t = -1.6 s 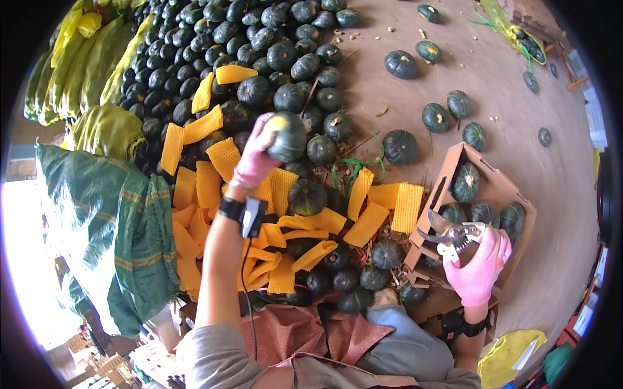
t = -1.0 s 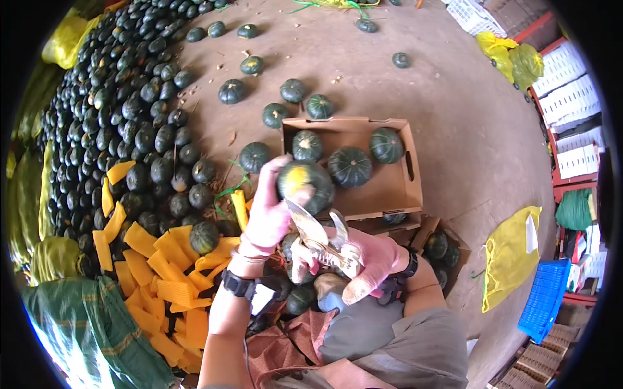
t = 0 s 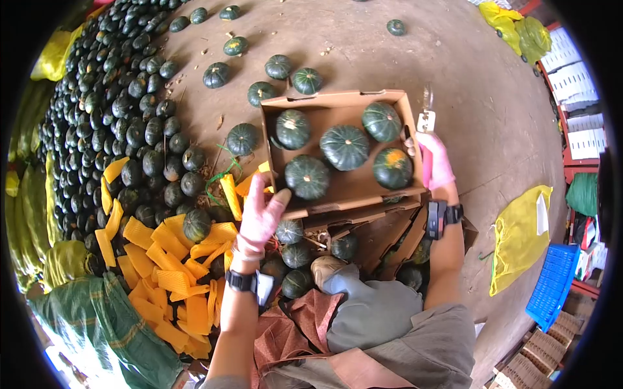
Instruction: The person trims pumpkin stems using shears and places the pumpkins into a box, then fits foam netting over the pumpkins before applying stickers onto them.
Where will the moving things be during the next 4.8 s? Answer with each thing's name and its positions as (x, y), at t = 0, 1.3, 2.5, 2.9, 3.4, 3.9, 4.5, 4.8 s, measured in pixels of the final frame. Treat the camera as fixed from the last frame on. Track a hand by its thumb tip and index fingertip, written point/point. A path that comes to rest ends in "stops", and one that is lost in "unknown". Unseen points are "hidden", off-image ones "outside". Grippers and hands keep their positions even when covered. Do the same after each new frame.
open brown cardboard box: (343, 153) (355, 172) stops
right hand: (420, 134)/(414, 133) (477, 263)/(475, 265) (276, 320)/(278, 309) (287, 328)/(289, 315) (406, 345)/(405, 332) (493, 335)/(496, 320) (265, 345)/(255, 339) (267, 342)/(259, 334)

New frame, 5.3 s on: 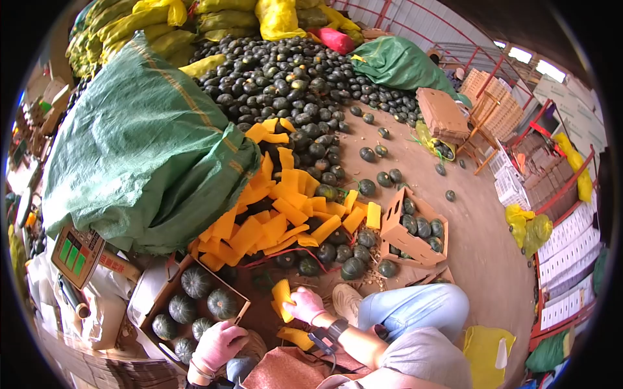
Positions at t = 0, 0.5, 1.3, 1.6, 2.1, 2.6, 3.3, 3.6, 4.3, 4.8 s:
dark green pumpkin: (182, 308) (182, 308) (182, 308) (182, 308) (182, 308) (182, 308) (216, 317) (222, 309) (219, 307) (203, 311)
yellow foam net sleeve: (283, 300) (206, 322) (204, 340) (214, 345) (230, 360) (223, 354) (220, 315) (222, 306) (220, 304) (204, 310)
left hand: (248, 341)/(245, 331) (212, 349)/(215, 321) (181, 347)/(179, 331) (199, 344)/(199, 330) (215, 376)/(219, 367) (197, 347)/(209, 349) (197, 309)/(197, 304) (203, 305)/(203, 300) (223, 312)/(206, 296) (210, 332)/(182, 293)
right hand: (283, 307)/(291, 303) (209, 355)/(208, 329) (224, 336)/(208, 333) (225, 344)/(210, 342) (231, 345)/(223, 343) (217, 330)/(211, 334) (215, 298)/(216, 296) (220, 286)/(221, 284) (228, 293)/(219, 287) (220, 302)/(211, 289)

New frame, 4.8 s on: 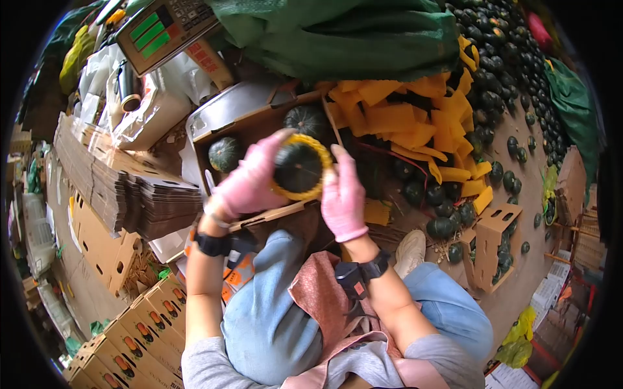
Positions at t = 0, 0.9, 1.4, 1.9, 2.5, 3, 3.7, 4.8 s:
dark green pumpkin: (298, 167) (261, 141) stops
dark green pumpkin: (319, 167) (319, 167) (319, 167) (319, 167) (319, 167) (319, 167) (320, 173) (255, 137)
yellow foam net sleeve: (300, 167) (263, 141) (260, 145) stops
yellow foam net sleeve: hidden (384, 118) (306, 196) (295, 191) (282, 228) (286, 255) (320, 187) (256, 137)
left hand: (287, 197)/(290, 132) (271, 167)/(264, 144) (310, 218)/(307, 213) (295, 205)/(291, 194) (277, 225)/(284, 216) (274, 267)/(283, 255) (321, 158)/(322, 151) (236, 121)/(236, 121)
right hand: (328, 170)/(329, 149) (403, 129)/(411, 130) (310, 235)/(319, 179) (302, 202)/(325, 178) (307, 227)/(301, 214) (309, 239)/(303, 236) (332, 172)/(330, 177) (278, 106)/(283, 108)

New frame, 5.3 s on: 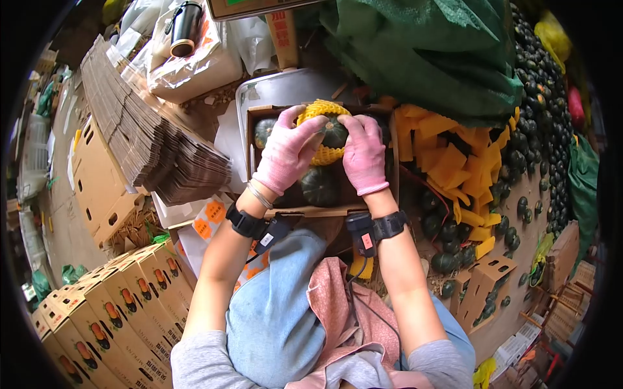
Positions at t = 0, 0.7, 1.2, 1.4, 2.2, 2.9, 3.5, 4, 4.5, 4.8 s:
dark green pumpkin: (331, 132) (326, 129) (378, 181) (382, 182) (384, 187) stops
dark green pumpkin: (319, 185) (319, 185) (339, 178) (347, 176) (381, 165) (382, 157) (382, 157) (382, 157) (376, 168) (366, 189)
yellow foam net sleeve: (323, 132) (327, 133) (386, 187) (392, 186) (380, 188) stops
yellow foam net sleeve: hidden hidden hidden hidden (447, 190) (408, 201) (377, 213) (357, 244) (376, 167) (366, 184)
left hand: (317, 136)/(317, 114) (314, 151)/(310, 114) (352, 200)/(351, 143) (348, 198)/(353, 149) (368, 184)/(381, 153) (395, 230)/(401, 214) (372, 220)/(378, 205) (357, 204)/(360, 211) (378, 139)/(371, 134) (359, 163)/(360, 161)
right hand: (350, 132)/(343, 118) (351, 130)/(339, 108) (400, 189)/(408, 161) (381, 195)/(392, 168) (445, 199)/(458, 192) (407, 229)/(435, 209) (387, 218)/(389, 200) (387, 249)/(365, 234) (406, 166)/(399, 166) (393, 176)/(391, 172)

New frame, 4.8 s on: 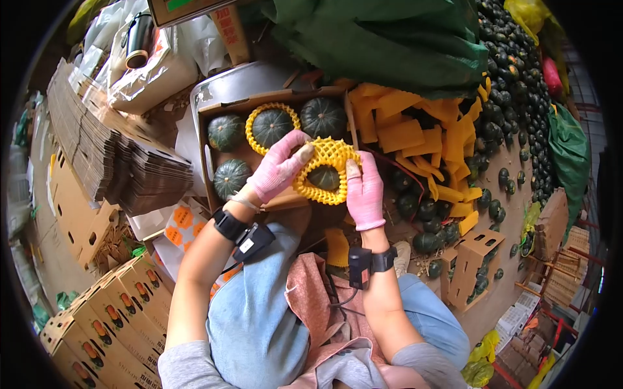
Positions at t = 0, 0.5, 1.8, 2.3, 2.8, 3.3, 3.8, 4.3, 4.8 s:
dark green pumpkin: (324, 175) (323, 175) (277, 179) (276, 174) stops
dark green pumpkin: (233, 180) (233, 180) (233, 180) (231, 178) (229, 177) (321, 166) (297, 161) stops
yellow foam net sleeve: (326, 170) (322, 172) (276, 185) (274, 175) stops
yellow foam net sleeve: hidden hidden hidden hidden hidden (379, 165) (342, 189) (324, 225) (299, 243)
left hand: (313, 149)/(314, 148) (312, 161)/(307, 135) (255, 196)/(262, 139) (257, 188)/(265, 152) (246, 197)/(243, 154) (310, 200)/(317, 184) (338, 228)/(334, 210) (299, 226)/(316, 219) (284, 253)/(286, 246)
right hand: (352, 159)/(350, 155) (359, 157)/(371, 152) (310, 193)/(315, 161) (304, 201)/(312, 159) (366, 169)/(373, 164) (379, 180)/(387, 179) (363, 210)/(373, 196) (363, 224)/(348, 210) (326, 225)/(320, 221)

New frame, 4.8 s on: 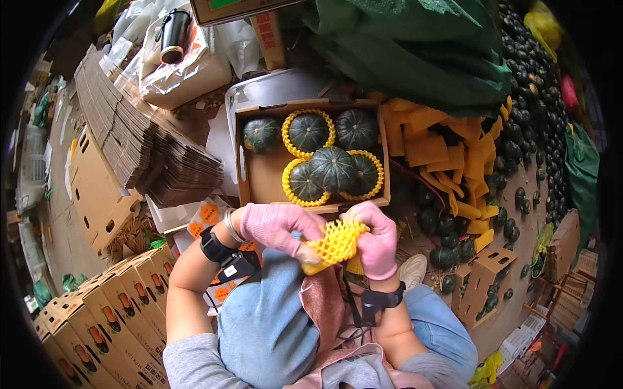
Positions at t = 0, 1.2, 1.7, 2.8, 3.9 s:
dark green pumpkin: (332, 169) (305, 180) (307, 177) (266, 179) (267, 172)
small dark green pumpkin: (262, 135) (262, 135) (262, 135) (262, 135) (337, 187)
yellow foam net sleeve: (333, 245) (306, 177) (306, 178) (265, 178) (267, 173)
yellow foam net sleeve: (388, 226) (388, 226) (388, 226) (388, 226) (383, 238)
left hand: (316, 255)/(317, 248) (283, 151)/(287, 151) (293, 197)/(286, 158) (237, 154)/(238, 140) (327, 209)/(348, 182)
right hand: (356, 231)/(351, 227) (332, 153)/(336, 155) (329, 175)/(340, 163) (259, 193)/(255, 162) (384, 235)/(394, 225)

